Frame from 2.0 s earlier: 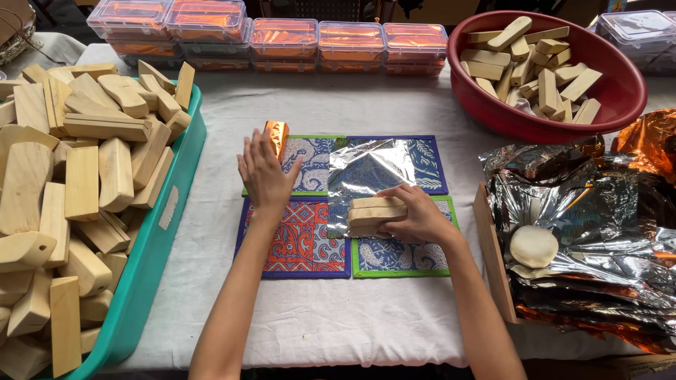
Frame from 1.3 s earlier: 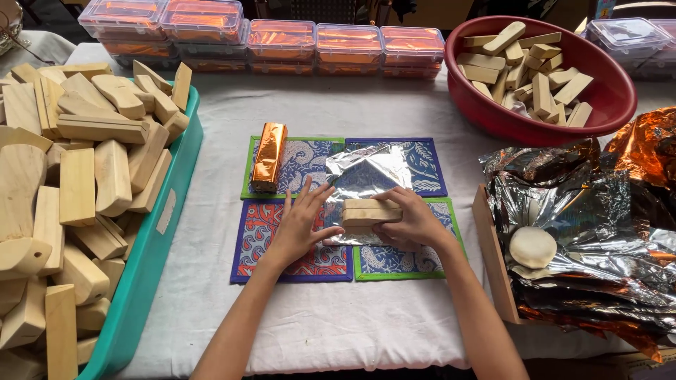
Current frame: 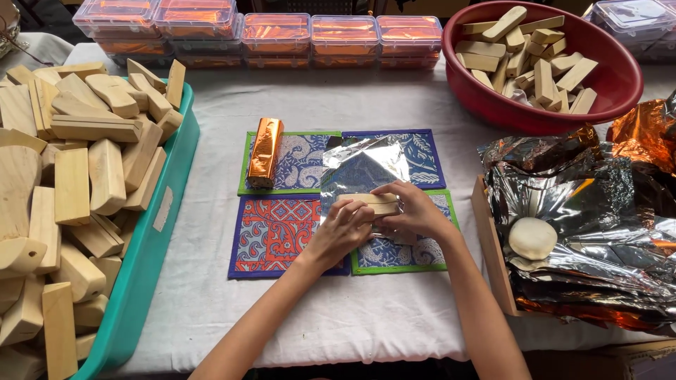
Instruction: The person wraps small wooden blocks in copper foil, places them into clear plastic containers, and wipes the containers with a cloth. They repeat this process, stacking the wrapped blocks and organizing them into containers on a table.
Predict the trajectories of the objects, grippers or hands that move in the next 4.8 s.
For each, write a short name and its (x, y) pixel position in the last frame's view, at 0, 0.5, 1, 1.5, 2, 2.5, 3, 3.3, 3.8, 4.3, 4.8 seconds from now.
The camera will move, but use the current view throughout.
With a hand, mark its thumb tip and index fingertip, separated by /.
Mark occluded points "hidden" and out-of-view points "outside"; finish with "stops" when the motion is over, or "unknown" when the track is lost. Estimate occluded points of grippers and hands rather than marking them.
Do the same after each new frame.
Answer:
copper and silver foil wrapper: (364, 174) (364, 174) (361, 177) (361, 186) (361, 190) (363, 189) (365, 191) (368, 191) (368, 191) (365, 190) (362, 200)
left hand: (371, 237)/(364, 228) (364, 226)/(357, 200) (346, 216)/(347, 191) (342, 203)/(341, 198) (340, 198)/(337, 195) (359, 223)/(357, 205) (357, 221)/(355, 207) (358, 220)/(355, 206) (359, 220)/(357, 206) (356, 224)/(356, 191) (353, 223)/(342, 182)
right hand: (380, 226)/(373, 194) (383, 225)/(381, 187) (387, 216)/(378, 193) (384, 199)/(381, 198) (388, 196)/(386, 198) (389, 197)/(388, 203) (400, 203)/(405, 172) (403, 193)/(413, 159) (390, 191)/(396, 180) (376, 226)/(369, 188) (383, 223)/(378, 193)

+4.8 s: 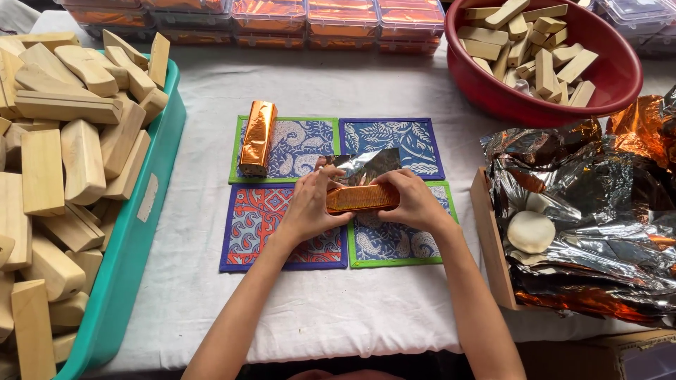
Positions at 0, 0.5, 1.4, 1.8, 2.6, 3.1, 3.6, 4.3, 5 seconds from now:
left hand: (351, 214)/(340, 171) (329, 174)/(320, 157) (347, 191)/(334, 157) (347, 192)/(338, 154) (357, 210)/(354, 193) (355, 196)/(350, 191) (348, 199)/(350, 187) (352, 206)/(351, 181) (353, 205)/(345, 183)
right hand: (381, 215)/(377, 183) (381, 219)/(378, 186) (381, 219)/(379, 185) (384, 187)/(412, 139) (393, 192)/(381, 174) (383, 199)/(380, 187) (383, 191)/(379, 181) (388, 179)/(385, 175) (430, 150)/(437, 135)

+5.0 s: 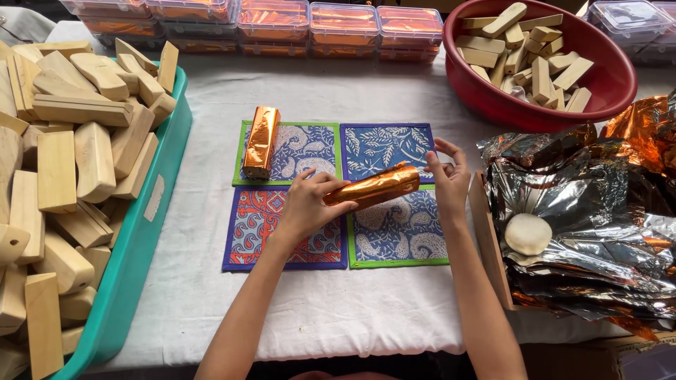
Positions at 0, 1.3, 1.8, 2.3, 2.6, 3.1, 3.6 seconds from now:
copper and silver foil wrapper: (372, 187) (327, 157) (293, 139) (276, 137) stops
left hand: (355, 208)/(347, 186) (321, 172)/(324, 174) (260, 149)/(254, 145) (254, 160)/(241, 148) (250, 153)/(239, 147) (248, 150)/(239, 141) (297, 159)/(289, 140)
right hand: (429, 154)/(437, 140) (332, 159)/(340, 157) (298, 136)/(299, 142) (280, 135)/(296, 132) (285, 134)/(301, 138) (291, 128)/(295, 134) (347, 178)/(352, 155)

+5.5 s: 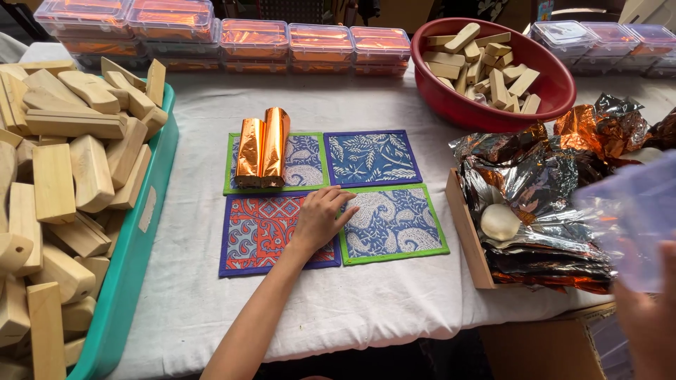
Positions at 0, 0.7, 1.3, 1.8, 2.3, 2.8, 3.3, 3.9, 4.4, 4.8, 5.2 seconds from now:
clear plastic container with hinged lid: (634, 222) (352, 203) (365, 203) (362, 182) (356, 184) (353, 191) (357, 195) (354, 196) (354, 193) stops
left hand: (358, 210)/(352, 196) (296, 168)/(307, 176) (351, 244)/(350, 199) (346, 203)/(348, 179) (336, 192)/(337, 172) (332, 188)/(334, 178) (346, 213)/(306, 150) (341, 234)/(306, 155) (342, 235)/(304, 160) (341, 235)/(304, 158) (339, 237)/(318, 172)
right hand: (596, 268)/(650, 258) (352, 188)/(366, 153) (382, 179)/(378, 169) (414, 164)/(389, 155) (397, 171)/(382, 154) (381, 182)/(376, 173) (392, 168)/(395, 156) (396, 165)/(406, 161) (385, 171)/(391, 177) (384, 172)/(385, 160) (391, 155)/(405, 135)

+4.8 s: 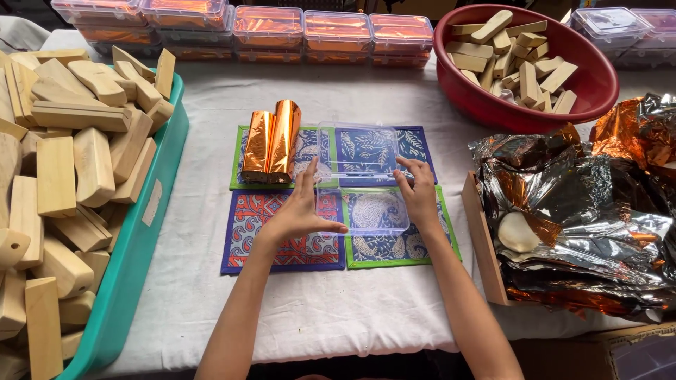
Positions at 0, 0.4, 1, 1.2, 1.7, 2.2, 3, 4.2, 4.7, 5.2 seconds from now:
clear plastic container with hinged lid: (361, 189) (360, 188) (358, 187) (359, 188) (358, 186) (345, 190) (361, 188) (351, 179) (358, 184) (353, 185)
small white cloth: hidden hidden hidden hidden (478, 36) (373, 181) (345, 175) (351, 200) (330, 211) (362, 202)
left hand: (347, 237)/(312, 155) (345, 238)/(326, 169) (344, 239)/(329, 170) (345, 239)/(331, 172) (346, 239)/(332, 172) (345, 240)/(321, 166) stops
right hand: (396, 171)/(398, 159) (404, 154)/(420, 133) (490, 83)/(496, 85) (489, 85)/(503, 107) (514, 23)/(520, 11) (404, 156)/(401, 141) (332, 208)/(324, 202) (358, 203)/(354, 188) (332, 218)/(323, 211) (378, 206)/(375, 198)

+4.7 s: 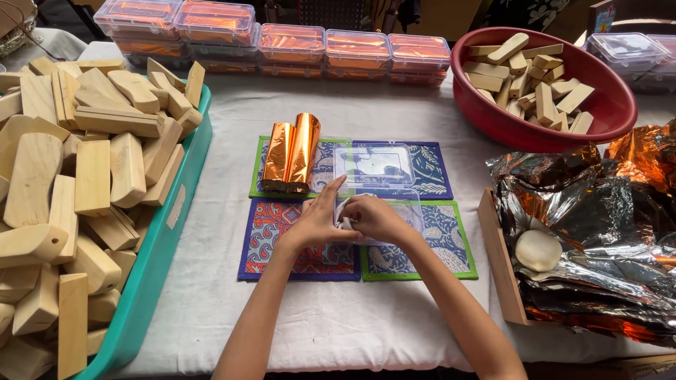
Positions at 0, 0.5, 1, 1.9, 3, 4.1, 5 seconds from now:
small white cloth: (349, 220) (380, 212) (351, 221) (345, 209) (354, 210) (372, 214) (371, 213)
right hand: (351, 227)/(342, 219) (396, 217)/(393, 209) (347, 225)/(340, 218) (353, 211)/(341, 204) (372, 205)/(364, 204) (390, 210)/(381, 209) (386, 209)/(375, 203)

